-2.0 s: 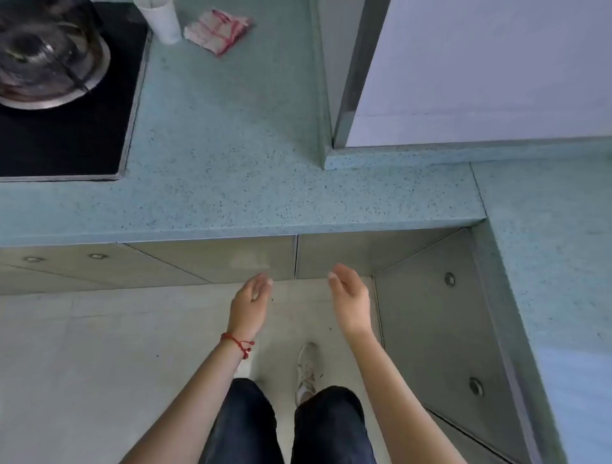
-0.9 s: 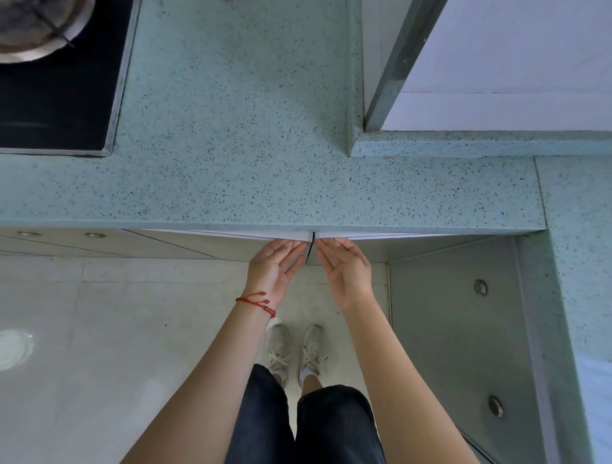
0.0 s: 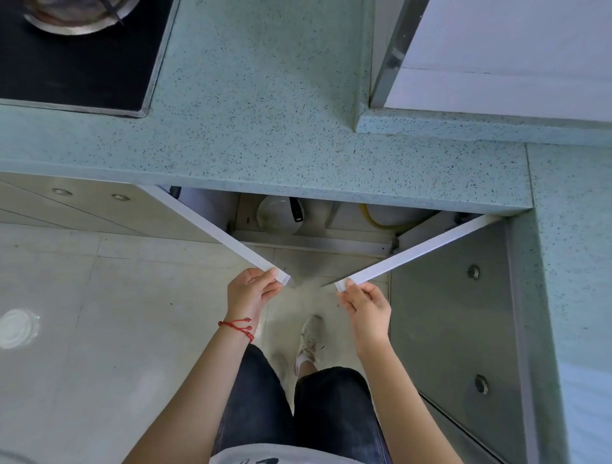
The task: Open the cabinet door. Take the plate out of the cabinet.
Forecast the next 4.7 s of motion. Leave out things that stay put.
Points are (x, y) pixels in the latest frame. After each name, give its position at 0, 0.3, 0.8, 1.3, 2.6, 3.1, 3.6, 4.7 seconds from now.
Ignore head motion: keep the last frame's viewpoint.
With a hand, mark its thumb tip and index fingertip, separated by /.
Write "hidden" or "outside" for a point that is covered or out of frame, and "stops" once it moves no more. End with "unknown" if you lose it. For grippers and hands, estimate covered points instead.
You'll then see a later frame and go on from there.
olive cabinet door with pale frame: (222, 237) (210, 252) (189, 276) (185, 292) (146, 285) stops
olive cabinet door with pale frame: (411, 255) (415, 273) (413, 302) (423, 310) (454, 318) stops
left hand: (275, 268)/(271, 274) (263, 290)/(253, 294) (228, 322)/(211, 334) (187, 341)/(180, 356) (226, 379)/(229, 367) (260, 347)/(253, 317) (263, 282)/(256, 260) (264, 232)/(258, 222)
right hand: (349, 280)/(354, 287) (357, 301)/(362, 311) (372, 332)/(379, 348) (405, 363)/(415, 357) (359, 395)/(361, 381) (310, 344)/(322, 315) (309, 278)/(318, 258) (300, 233)/(306, 224)

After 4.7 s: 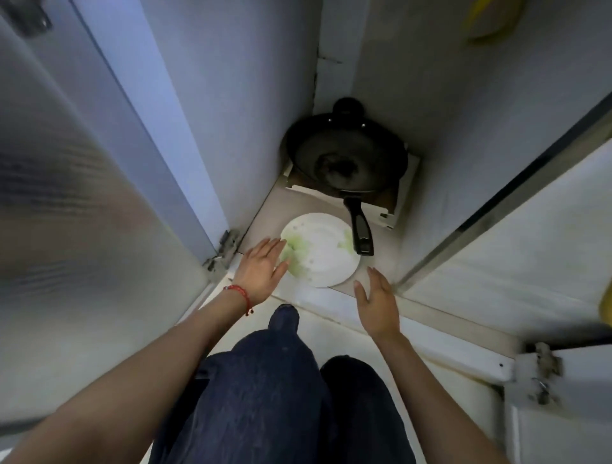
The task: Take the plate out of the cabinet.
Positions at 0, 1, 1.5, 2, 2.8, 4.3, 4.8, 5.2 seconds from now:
white plate with green flowers: (319, 250) (319, 251) (316, 259) (316, 260) (296, 268) (327, 209) (350, 245) (396, 304)
left hand: (287, 260)/(282, 239) (285, 254)/(289, 243) (280, 265)/(278, 249) (280, 260)/(278, 252) (254, 271)/(252, 262) (263, 210)/(262, 196) (263, 252)/(262, 234) (190, 327)/(192, 276)
right hand: (356, 283)/(368, 269) (347, 262)/(353, 264) (346, 268)/(347, 266) (347, 269)/(348, 264) (334, 270)/(336, 267) (387, 215)/(390, 209) (422, 264)/(435, 261) (555, 343)/(579, 336)

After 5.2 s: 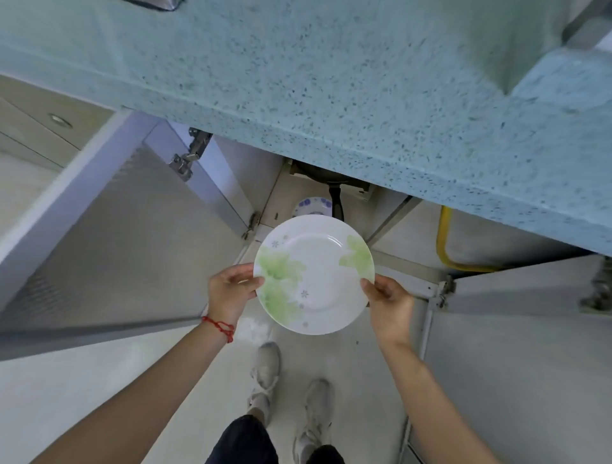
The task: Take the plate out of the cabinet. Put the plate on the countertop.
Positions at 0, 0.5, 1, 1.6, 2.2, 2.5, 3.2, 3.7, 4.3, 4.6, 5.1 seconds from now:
white plate with green flowers: (314, 275) (290, 297) (224, 314) (25, 341) outside outside outside outside outside outside outside
left hand: (262, 281)/(261, 267) (220, 304)/(217, 285) (120, 322)/(112, 293) outside outside outside outside outside outside outside outside
right hand: (363, 282)/(362, 280) (359, 305)/(359, 304) (339, 325)/(335, 328) (210, 320)/(175, 328) outside outside outside outside outside outside outside

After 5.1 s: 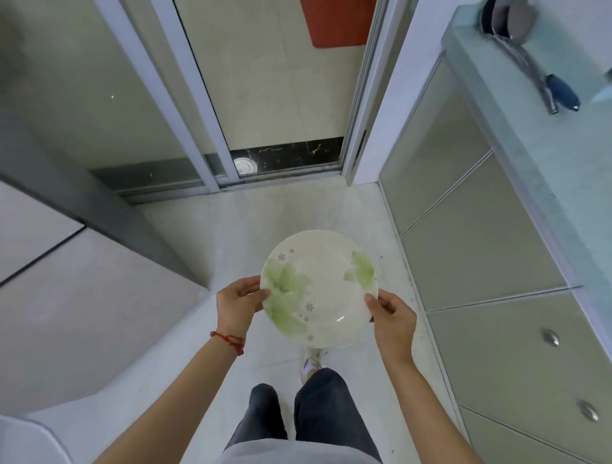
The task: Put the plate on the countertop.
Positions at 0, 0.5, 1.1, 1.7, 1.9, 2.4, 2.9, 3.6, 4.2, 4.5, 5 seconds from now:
white plate with green flowers: (319, 289) (351, 206) (391, 173) (458, 203) (486, 211) (567, 214) outside outside outside outside outside
left hand: (268, 292)/(268, 280) (303, 205)/(305, 193) (352, 153)/(357, 146) (428, 170)/(443, 161) (452, 176)/(465, 170) (528, 177)/(538, 170) (575, 161)/(597, 153) (602, 153)/(611, 148) outside outside outside
right hand: (367, 294)/(368, 294) (394, 218)/(393, 215) (426, 201)/(425, 199) (478, 249)/(477, 245) (507, 256)/(506, 253) (597, 259)/(599, 257) outside outside outside outside outside

